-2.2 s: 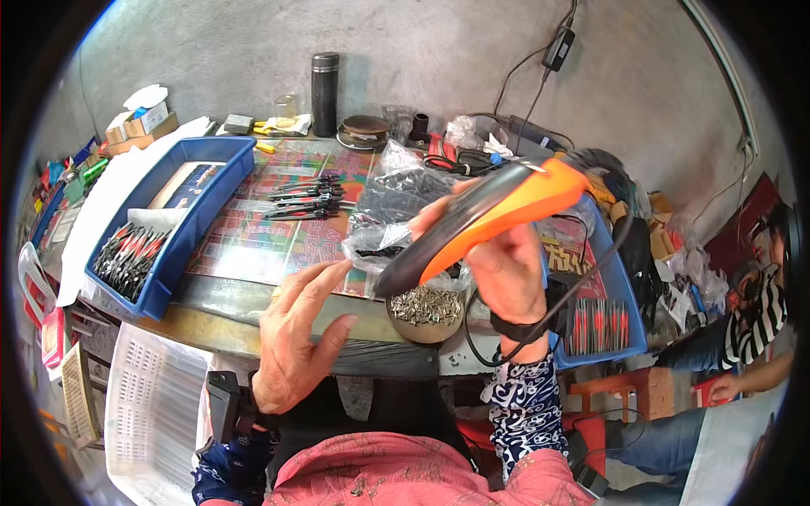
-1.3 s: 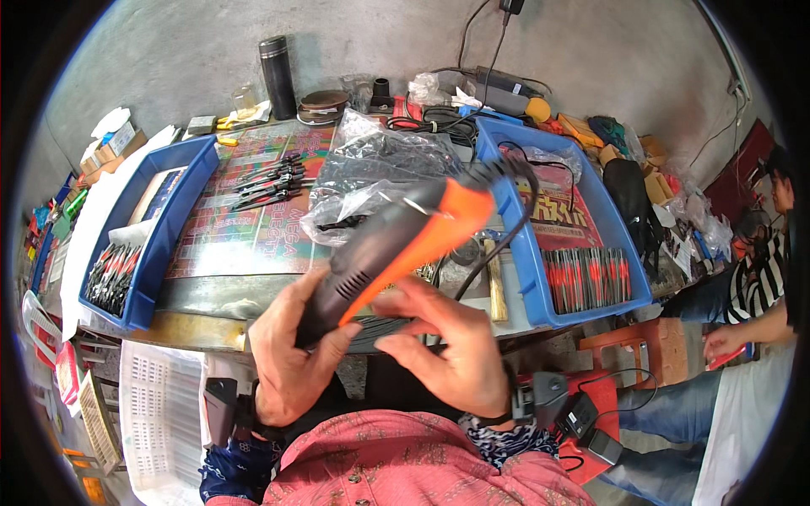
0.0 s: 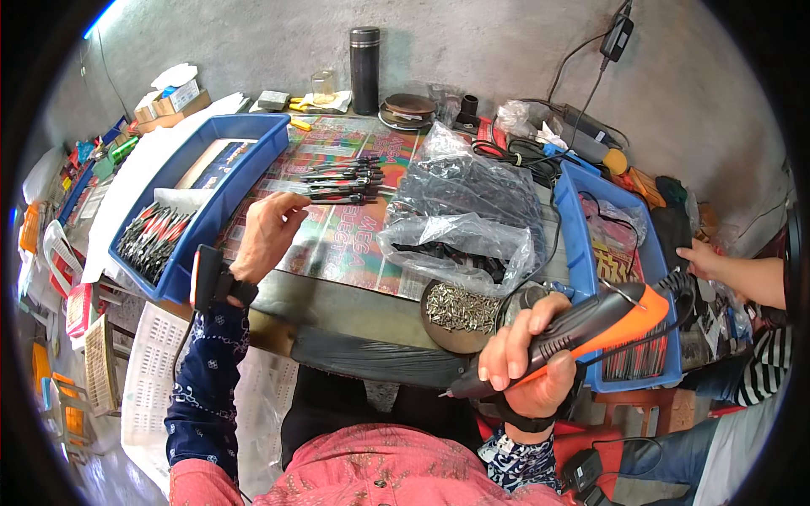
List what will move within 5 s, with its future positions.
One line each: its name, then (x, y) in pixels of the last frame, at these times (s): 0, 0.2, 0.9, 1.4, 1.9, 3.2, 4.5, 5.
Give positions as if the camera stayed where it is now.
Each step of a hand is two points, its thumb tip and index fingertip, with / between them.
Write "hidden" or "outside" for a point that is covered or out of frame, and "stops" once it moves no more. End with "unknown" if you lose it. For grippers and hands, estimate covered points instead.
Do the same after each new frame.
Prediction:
orange and black electric screwdriver: (576, 334) (575, 338) (554, 330) (539, 330) (497, 367) (366, 381) (348, 367) (361, 368)
black and red drawing compass: (339, 200) (339, 200) (339, 202) (313, 208) (330, 335) (359, 374) stops
black and red drawing compass: (343, 192) (343, 192) (345, 211) (335, 219) stops
left hand: (305, 213)/(306, 202) (317, 201)/(322, 187) (334, 207)/(331, 198) (322, 208)/(313, 204) (327, 344)/(328, 337) (358, 380)/(360, 382) stops
right hand: (563, 358)/(537, 321) (541, 372)/(531, 328) (517, 360)/(504, 322) (508, 361)/(503, 310) (451, 392)/(475, 314) (360, 440)/(353, 330) (316, 410)/(345, 331) (350, 427)/(349, 326)

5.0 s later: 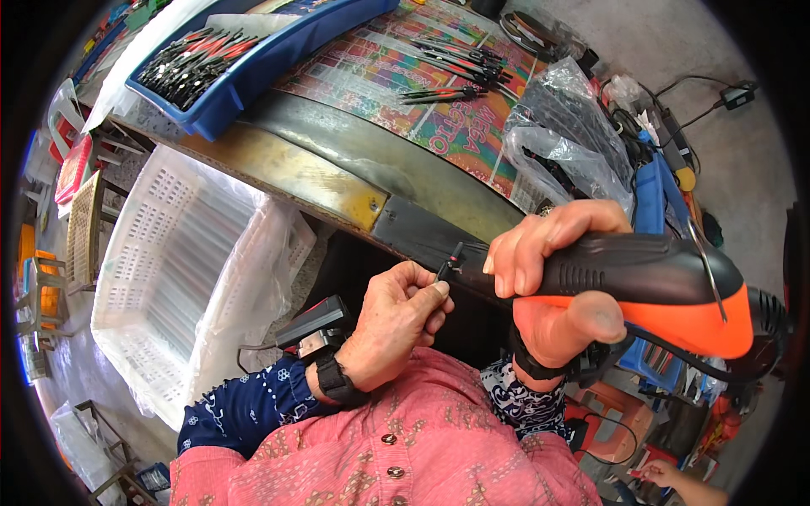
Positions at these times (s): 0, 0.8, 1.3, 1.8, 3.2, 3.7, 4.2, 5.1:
orange and black electric screwdriver: (618, 278) (614, 280) (608, 257) (594, 236) (648, 294) (647, 274) (644, 269) (640, 287)
black and red drawing compass: (442, 275) (440, 277) (441, 278) (441, 278) (402, 247) (296, 114) (306, 95) (294, 106)
left hand: (447, 283)/(442, 289) (446, 283)/(442, 291) (448, 284)/(441, 293) (446, 284)/(440, 292) (407, 253)/(410, 240) (304, 120)/(301, 108) (319, 93)/(327, 79) (425, 107)/(434, 86)
right hand: (629, 355)/(554, 218) (623, 395)/(560, 227) (608, 319)/(534, 210) (577, 286)/(522, 200) (660, 337)/(602, 245) (648, 295)/(598, 236) (642, 288)/(591, 239) (631, 317)/(600, 269)

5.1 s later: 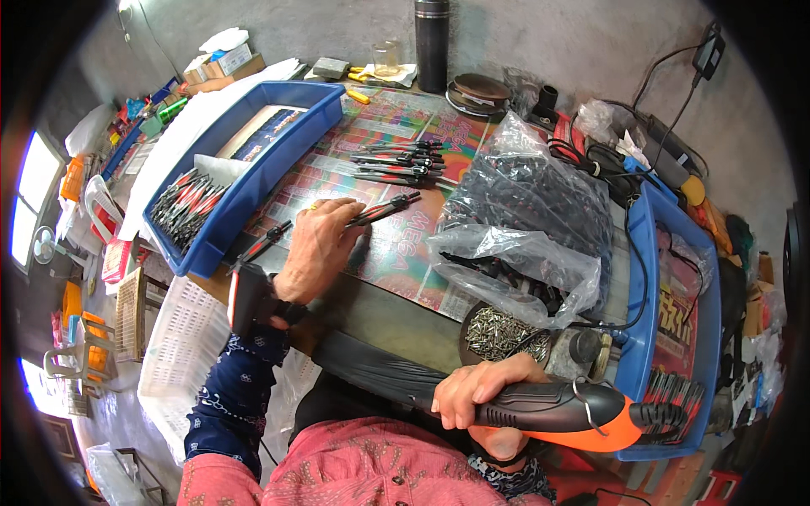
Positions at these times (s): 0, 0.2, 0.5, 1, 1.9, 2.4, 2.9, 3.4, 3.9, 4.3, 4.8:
orange and black electric screwdriver: (538, 411) (544, 415) (545, 411) (543, 414) (368, 469) (339, 449) (343, 434) (322, 426) (323, 414) (319, 410) (324, 418)
black and red drawing compass: (382, 210) (382, 210) (383, 208) (373, 212) (340, 377) (356, 376) stops
left hand: (359, 229)/(363, 206) (361, 221)/(364, 199) (380, 218)/(381, 196) (373, 219)/(373, 209) (336, 385)/(344, 389) (356, 379)/(362, 393) stops
right hand: (503, 451)/(485, 393) (509, 457)/(489, 397) (513, 452)/(493, 396) (521, 451)/(496, 386) outside/(364, 410) outside/(335, 388) outside/(341, 380) (307, 495)/(326, 376) (309, 486)/(327, 365) (291, 472)/(330, 344) outside/(320, 359)

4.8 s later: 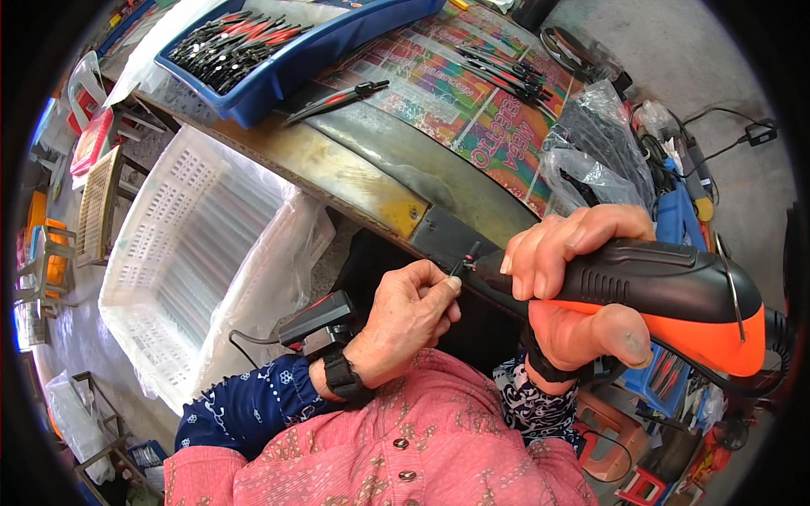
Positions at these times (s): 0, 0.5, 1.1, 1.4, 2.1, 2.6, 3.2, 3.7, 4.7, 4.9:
orange and black electric screwdriver: (633, 291) (631, 277) (622, 245) (622, 244) (659, 320) (664, 340) (659, 312) (655, 303) (660, 331) (661, 325)
black and red drawing compass: (453, 275) (453, 275) (452, 276) (452, 276) (434, 275) (315, 128) (351, 107) (361, 99) (351, 102) (351, 102)
left hand: (458, 277)/(456, 294) (459, 278)/(454, 296) (457, 278)/(450, 295) (458, 278)/(451, 295) (443, 277)/(433, 271) (324, 139)/(314, 124) (354, 115)/(354, 97) (358, 101)/(367, 83) outside outside
right hand: (647, 400)/(583, 228) (643, 387)/(574, 222) (578, 289)/(542, 200) (566, 283)/(537, 201) (661, 369)/(605, 239) (654, 379)/(619, 289) (653, 345)/(610, 281) (644, 334)/(600, 279) (661, 358)/(627, 321) (662, 355)/(628, 317)

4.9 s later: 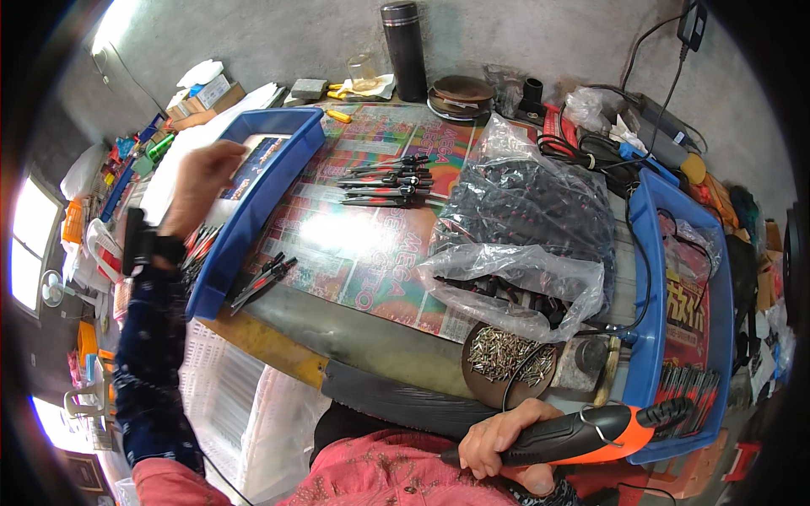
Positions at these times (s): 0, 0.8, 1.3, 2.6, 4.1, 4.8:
orange and black electric screwdriver: (559, 439) (566, 411) (539, 438) (448, 502) (332, 476) (317, 471)
black and red drawing compass: hidden hidden hidden (341, 350) (370, 405) (368, 407)
bunch of black and red drawing compasses: (389, 181) (393, 188) (384, 274) (372, 283) stops
left hand: (236, 161)/(242, 154) (402, 208)/(396, 168) (398, 301)/(392, 240) (346, 360)/(342, 340) (368, 410)/(373, 413) (369, 412)/(373, 416)
right hand: (544, 482)/(503, 437) (553, 455)/(515, 412) (526, 483)/(493, 429) outside/(429, 439) outside/(327, 423) outside/(318, 430)

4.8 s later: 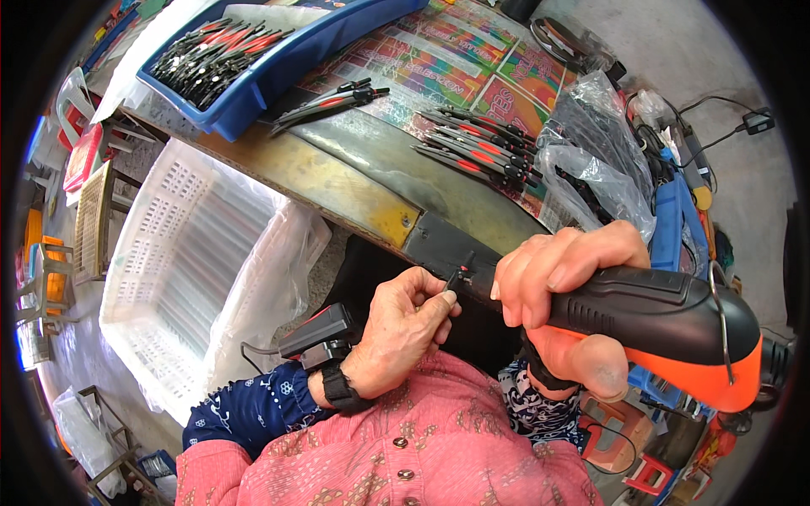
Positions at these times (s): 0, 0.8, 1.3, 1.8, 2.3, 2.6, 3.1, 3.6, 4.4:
orange and black electric screwdriver: (626, 319) (621, 296) (629, 321) (623, 309) (614, 271) (615, 260) (618, 283) (662, 355) (660, 320)
black and red drawing compass: (449, 286) (449, 285) (450, 285) (448, 285) (448, 286) (447, 286) (446, 286) (386, 230) (351, 108)
left hand: (454, 292)/(450, 298) (455, 292)/(451, 298) (455, 289)/(452, 298) (456, 290)/(452, 299) (453, 290)/(448, 298) (452, 290)/(447, 298) (452, 291)/(448, 298) (390, 234)/(384, 212) (348, 107)/(360, 91)
right hand: (609, 432)/(572, 274) (623, 378)/(549, 235) (622, 439)/(564, 249) (614, 426)/(556, 243) (537, 320)/(527, 223) (565, 317)/(527, 214) (548, 341)/(525, 221) (652, 414)/(609, 275) (641, 355)/(607, 273)

